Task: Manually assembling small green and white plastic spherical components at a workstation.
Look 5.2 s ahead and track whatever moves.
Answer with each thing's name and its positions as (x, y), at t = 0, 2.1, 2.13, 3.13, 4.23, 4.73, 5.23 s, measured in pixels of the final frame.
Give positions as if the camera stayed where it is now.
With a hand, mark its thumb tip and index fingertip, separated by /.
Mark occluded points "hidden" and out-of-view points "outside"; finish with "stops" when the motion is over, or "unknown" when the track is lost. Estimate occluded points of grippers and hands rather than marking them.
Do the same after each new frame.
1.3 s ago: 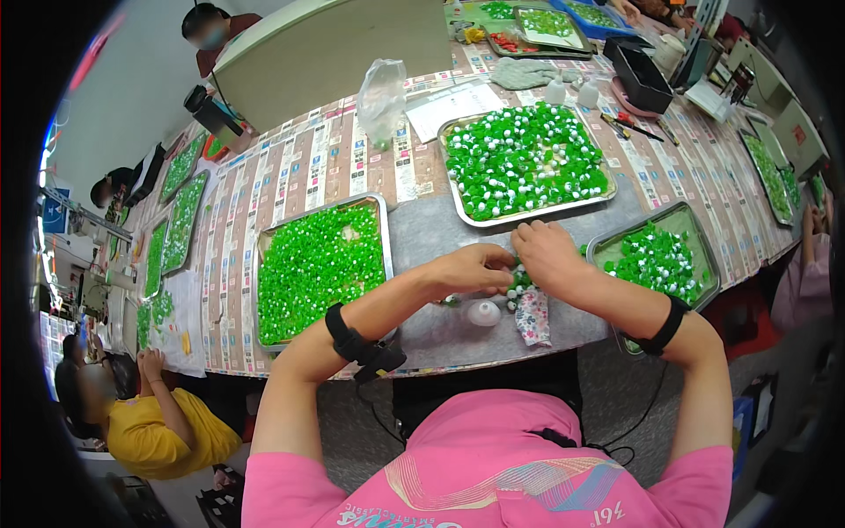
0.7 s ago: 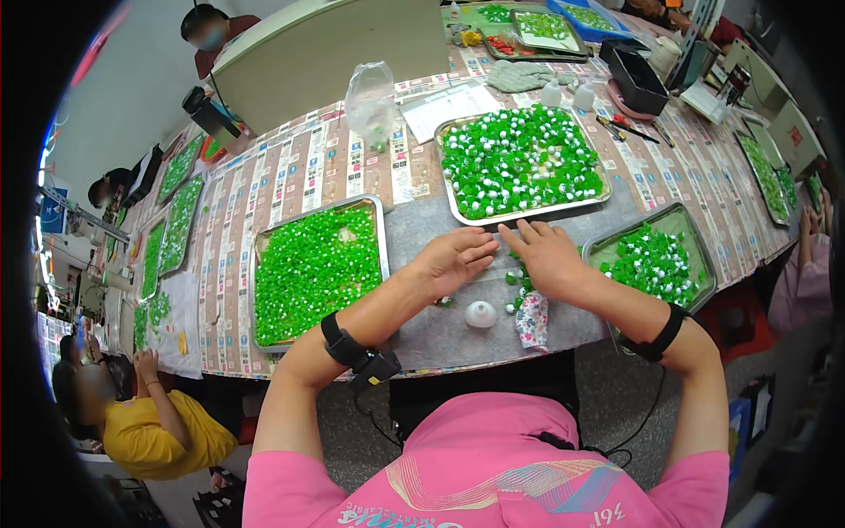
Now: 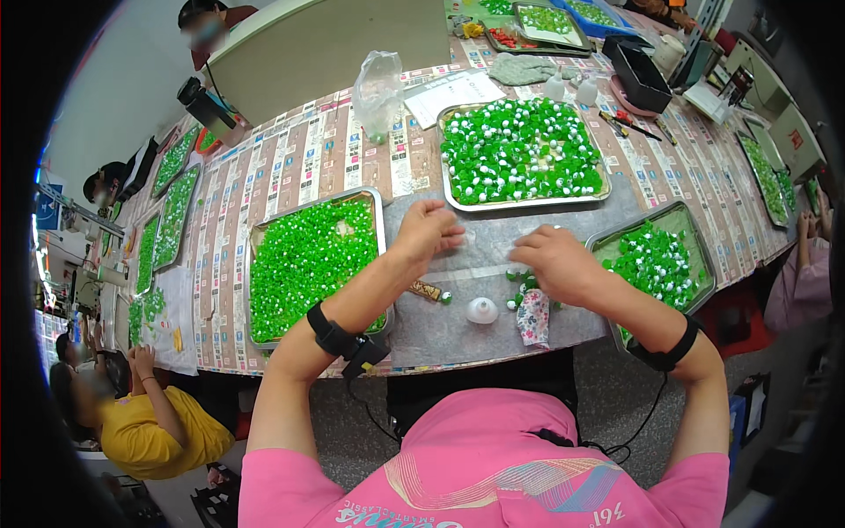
floral cloth: (533, 318) (516, 244) (497, 247) (484, 247) stops
white plastic glue bottle: (482, 310) (482, 310) (482, 310) (482, 310) (482, 310) (482, 310) (498, 329)
small green plastic frog body: hidden hidden hidden hidden hidden (377, 320) (432, 336)
left hand: (454, 214)/(446, 206) (372, 336)/(372, 324) (378, 337)/(377, 325) (501, 371)/(507, 364) (348, 294)/(351, 284) (374, 321)/(381, 304) (427, 341)/(440, 326)
right hand: (530, 274)/(517, 265) (550, 258)/(537, 240) (542, 257)/(528, 237) (513, 380)/(503, 361) (543, 309)/(534, 303) (507, 324)/(512, 287) (495, 336)/(490, 307)

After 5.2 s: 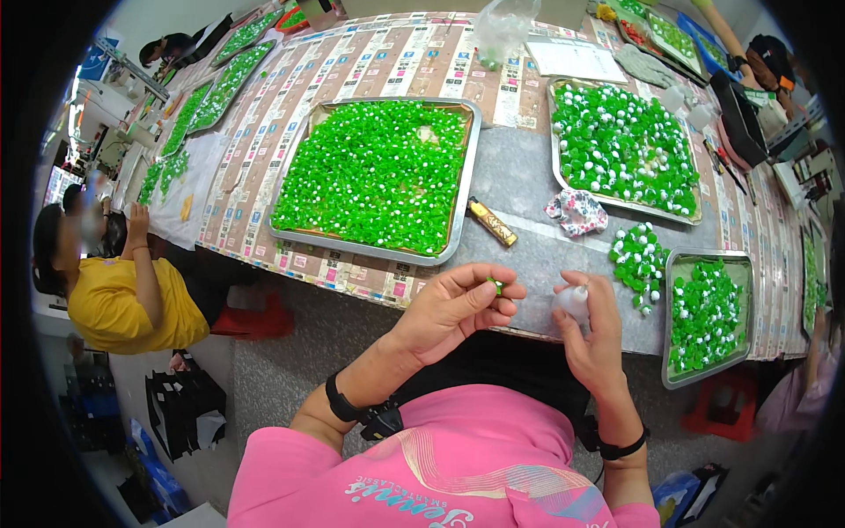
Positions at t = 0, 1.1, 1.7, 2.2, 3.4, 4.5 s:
white plastic glue bottle: (570, 304) (628, 340) (621, 339) (618, 339) (620, 346) (619, 348)
small green plastic frog body: (498, 285) (540, 308) hidden hidden (541, 312) (542, 312)
left hand: (490, 289)/(509, 277) (525, 305)/(536, 301) unknown
right hand: (559, 312)/(569, 276) (606, 356)/(630, 330) (603, 351)/(623, 329) (599, 350)/(620, 327) (600, 358)/(623, 333) (597, 361)/(621, 336)

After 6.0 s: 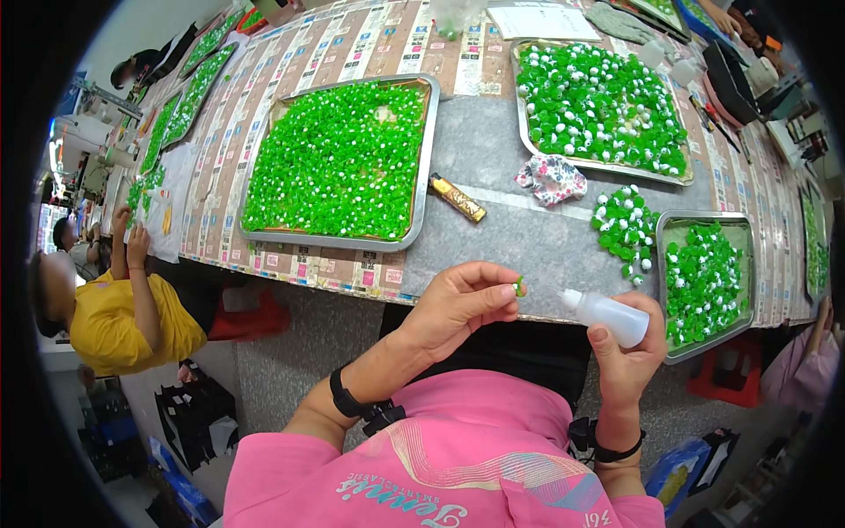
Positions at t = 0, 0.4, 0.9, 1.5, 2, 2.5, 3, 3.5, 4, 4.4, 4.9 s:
white plastic glue bottle: (610, 317) (545, 251) (554, 253) stops
small green plastic frog body: (519, 286) (503, 294) (510, 304) (533, 314) (540, 327) (543, 330) (544, 332) (550, 337) (545, 346) (538, 355) (535, 349)
green and white plastic frog head: (636, 280) (636, 280) (632, 277) (557, 322) (551, 328) (548, 332) (545, 336) (553, 341) (550, 341) (542, 344) (537, 337)
left hand: (505, 289)/(512, 280) (493, 294)/(497, 283) (502, 303)/(504, 293) (520, 316)/(527, 306) (529, 328)/(535, 316) (530, 335)/(535, 325) (531, 340)/(533, 332) (536, 342)/(537, 337) (543, 348)/(558, 329) (537, 348)/(550, 334) (528, 343)/(542, 322)
right hand: (589, 329)/(615, 304) (537, 268)/(551, 240) (627, 283)/(637, 263) (556, 342)/(561, 319) (553, 342)/(560, 326) (559, 343)/(561, 334) (554, 348)/(556, 338) (561, 351)/(564, 337) (559, 344)/(565, 325) (555, 345)/(560, 327) (550, 347)/(553, 326)

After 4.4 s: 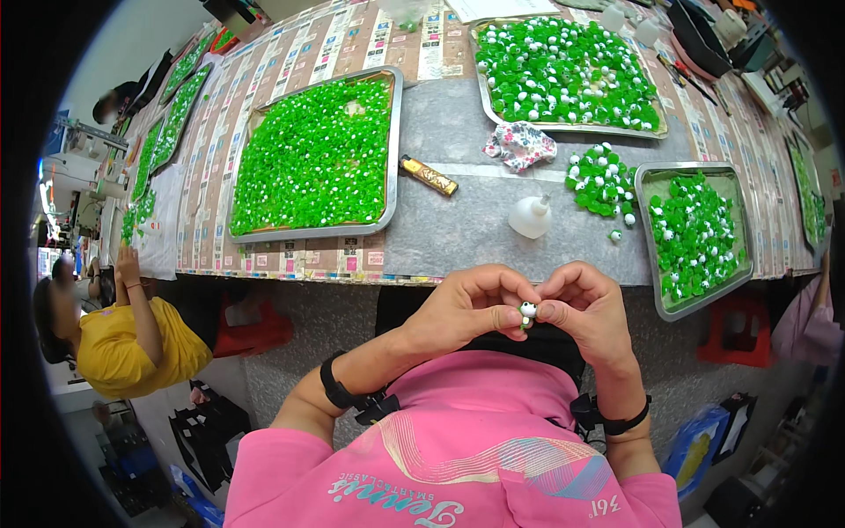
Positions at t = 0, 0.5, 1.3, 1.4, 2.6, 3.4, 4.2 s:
small green plastic frog body: (526, 321) (520, 315) (516, 313) (516, 313) (519, 313) (522, 317) (524, 293)
green and white plastic frog head: (528, 309) (522, 301) (515, 310) (516, 310) (519, 308) (522, 313) (524, 280)
left hand: (522, 313)/(535, 298) (512, 309)/(525, 286) (508, 322)/(517, 304) (508, 323)/(517, 305) (513, 317)/(522, 303) (514, 321)/(524, 304) (509, 282)/(527, 276)
right hand: (542, 308)/(545, 290) (536, 311)/(537, 289) (527, 319)/(538, 293) (528, 319)/(539, 294) (532, 314)/(541, 288) (535, 317)/(544, 294) (536, 295)/(538, 280)

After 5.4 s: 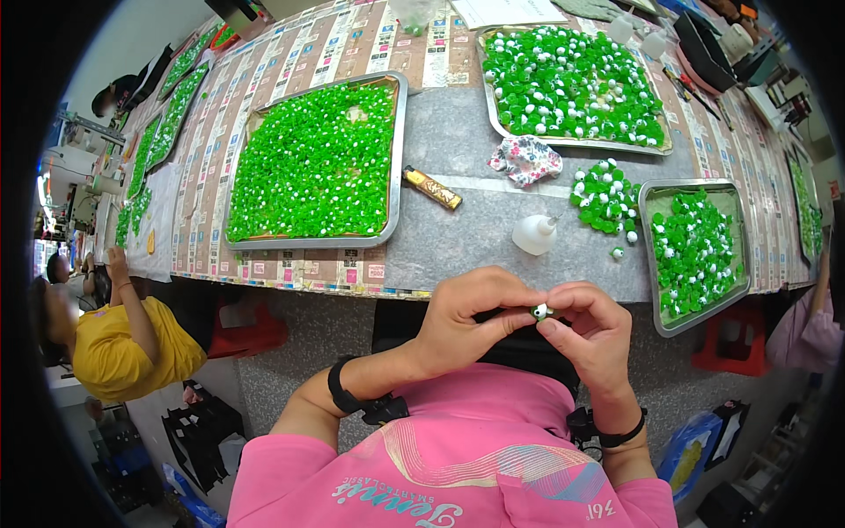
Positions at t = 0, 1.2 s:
left hand: (526, 321)/(540, 299) (529, 338)/(537, 327)
right hand: (543, 327)/(551, 302) (552, 333)/(556, 331)

